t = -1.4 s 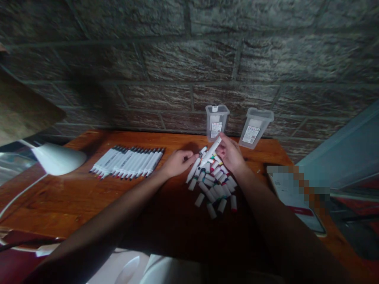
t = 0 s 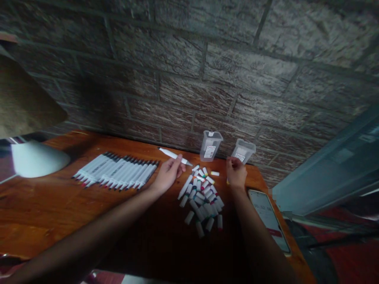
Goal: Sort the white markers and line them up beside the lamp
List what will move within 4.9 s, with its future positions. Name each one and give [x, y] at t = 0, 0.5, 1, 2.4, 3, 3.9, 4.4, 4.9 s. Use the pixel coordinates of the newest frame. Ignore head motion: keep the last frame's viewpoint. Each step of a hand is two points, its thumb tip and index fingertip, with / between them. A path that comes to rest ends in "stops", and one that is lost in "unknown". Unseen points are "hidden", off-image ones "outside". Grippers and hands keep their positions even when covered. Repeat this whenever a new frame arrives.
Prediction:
white marker with yellow ends: [175, 156] [173, 155] [175, 158] [176, 156] [180, 159] [206, 152] [217, 148] [217, 151]
white cap with yellow end: [215, 174] [215, 174] [215, 174] [199, 163] [195, 167] hidden hidden hidden
left hand: [181, 154]/[183, 169] [181, 155]/[182, 167] [181, 156]/[182, 167] [185, 158]/[188, 167] [189, 163]/[191, 166] [195, 170]/[195, 173] [194, 169]/[193, 175] [193, 170]/[193, 176]
right hand: [227, 157]/[225, 160] [222, 173]/[224, 174] [218, 176]/[218, 176] [198, 167]/[198, 161] [196, 169]/[196, 176] [212, 160]/[212, 163] [220, 156]/[216, 157] [217, 157]/[213, 161]

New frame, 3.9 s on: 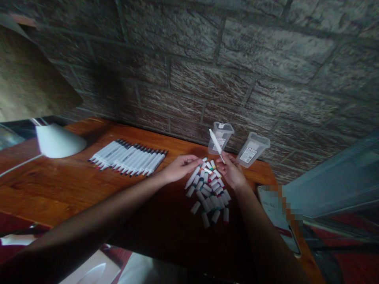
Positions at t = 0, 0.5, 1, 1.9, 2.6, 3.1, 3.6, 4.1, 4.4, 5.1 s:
white marker with yellow ends: [217, 145] [228, 141] [228, 145] [217, 154] [207, 153] [198, 158] [187, 150] [199, 160] stops
white cap with yellow end: hidden hidden hidden hidden hidden hidden [220, 166] [227, 150] [219, 151] [219, 173]
left hand: [204, 163]/[204, 166] [203, 162]/[202, 168] [202, 162]/[201, 168] [201, 160]/[201, 166] [196, 152]/[200, 152] [202, 161]/[201, 164] [191, 146]/[192, 151] [203, 164]/[205, 162] [201, 162]/[203, 163] [200, 163]/[201, 163]
right hand: [222, 154]/[221, 157] [232, 150]/[226, 151] [228, 151]/[223, 155] [221, 152]/[212, 153] [211, 153]/[204, 163] [205, 156]/[201, 173] [222, 164]/[221, 165] [227, 150]/[224, 145] [222, 152]/[223, 148] [222, 153]/[220, 154]

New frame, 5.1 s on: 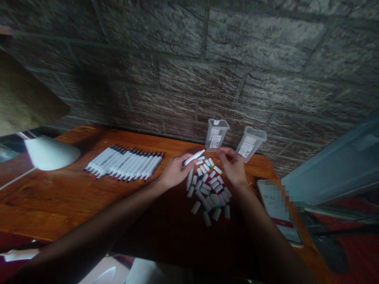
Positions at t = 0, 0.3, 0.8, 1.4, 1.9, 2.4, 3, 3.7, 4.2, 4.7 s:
white marker with yellow ends: [194, 157] [188, 152] [190, 151] [192, 156] [193, 156] [194, 159] [197, 161] [196, 160] [197, 162] [195, 157]
white cap with pale yellow end: [211, 163] [211, 162] [211, 160] [211, 154] [208, 151] [208, 151] [206, 154] [211, 150] [208, 156] [211, 152]
left hand: [197, 161]/[198, 161] [191, 154]/[192, 157] [193, 156]/[195, 157] [195, 158]/[197, 158] [195, 159]/[197, 160] [196, 160]/[198, 161] [199, 165]/[201, 166] [198, 164]/[201, 163] [199, 165]/[200, 165] [197, 162]/[198, 163]
right hand: [219, 150]/[217, 150] [209, 159]/[207, 155] [214, 161]/[209, 158] [213, 156]/[211, 154] [213, 154]/[213, 149] [215, 153]/[213, 148] [212, 155]/[211, 149] [219, 149]/[218, 146] stops

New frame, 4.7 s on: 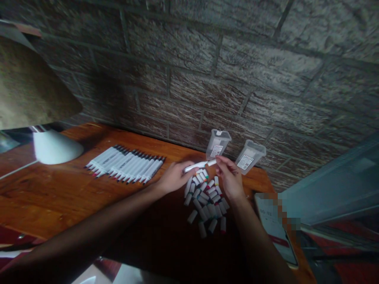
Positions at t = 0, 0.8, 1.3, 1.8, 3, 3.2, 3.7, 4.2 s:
white marker with yellow ends: [196, 166] [197, 168] [205, 179] [206, 191] [199, 172] [199, 171] [201, 176] [206, 192]
white cap with pale yellow end: [212, 163] [208, 165] [219, 181] [218, 191] [210, 170] [209, 170] [215, 176] [219, 195]
left hand: [197, 171]/[198, 172] [197, 172]/[199, 171] [203, 186]/[205, 185] [206, 194]/[210, 188] [198, 176]/[202, 170] [198, 176]/[202, 171] [200, 179]/[201, 180] [204, 197]/[207, 195]
right hand: [218, 162]/[216, 159] [213, 164]/[213, 160] [218, 162]/[212, 172] unknown

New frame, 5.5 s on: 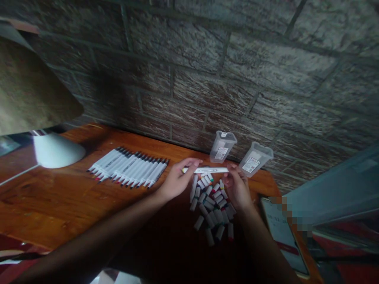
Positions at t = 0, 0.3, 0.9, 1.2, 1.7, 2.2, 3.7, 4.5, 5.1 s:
white marker with yellow ends: [208, 170] [207, 168] [204, 168] [203, 166] [203, 168] [204, 168] [199, 188] [236, 149] [230, 141]
white cap with pale yellow end: [188, 170] [187, 169] hidden hidden hidden [183, 166] [200, 164] [215, 157] hidden
left hand: [200, 162]/[203, 162] [197, 158]/[202, 162] [196, 157]/[202, 161] [194, 156]/[200, 161] [191, 153]/[198, 161] [193, 154]/[198, 162] [197, 156]/[192, 172] [204, 166]/[203, 173] [194, 157]/[196, 172]
right hand: [229, 164]/[228, 167] [226, 165]/[224, 170] [225, 166]/[221, 168] [224, 166]/[220, 169] [223, 168]/[219, 170] [224, 168]/[220, 169] [193, 191]/[194, 192] [234, 146]/[234, 147] [232, 133]/[232, 139]

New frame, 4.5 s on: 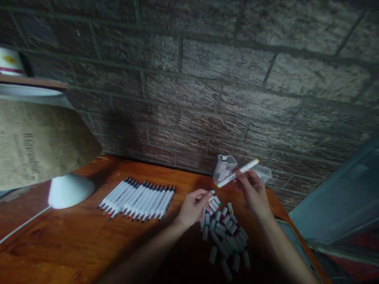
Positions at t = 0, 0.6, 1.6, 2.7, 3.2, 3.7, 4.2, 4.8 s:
white marker with yellow ends: [238, 173] [231, 163] [240, 180] [234, 174] stops
clear plastic container: [224, 169] [224, 169] [224, 169] [224, 169] [242, 180] [245, 182] stops
left hand: [213, 193]/[212, 199] [204, 186]/[206, 200] [205, 184]/[206, 198] [210, 189]/[208, 199] [210, 195]/[211, 193] [208, 194]/[204, 190] [206, 194]/[204, 194] [173, 200]/[171, 196]
right hand: [237, 173]/[237, 173] [232, 158]/[233, 163] [239, 181]/[243, 180] [255, 179]/[256, 168] [250, 180]/[247, 174] [242, 203]/[236, 196] [252, 204]/[241, 207] [245, 207]/[239, 214]

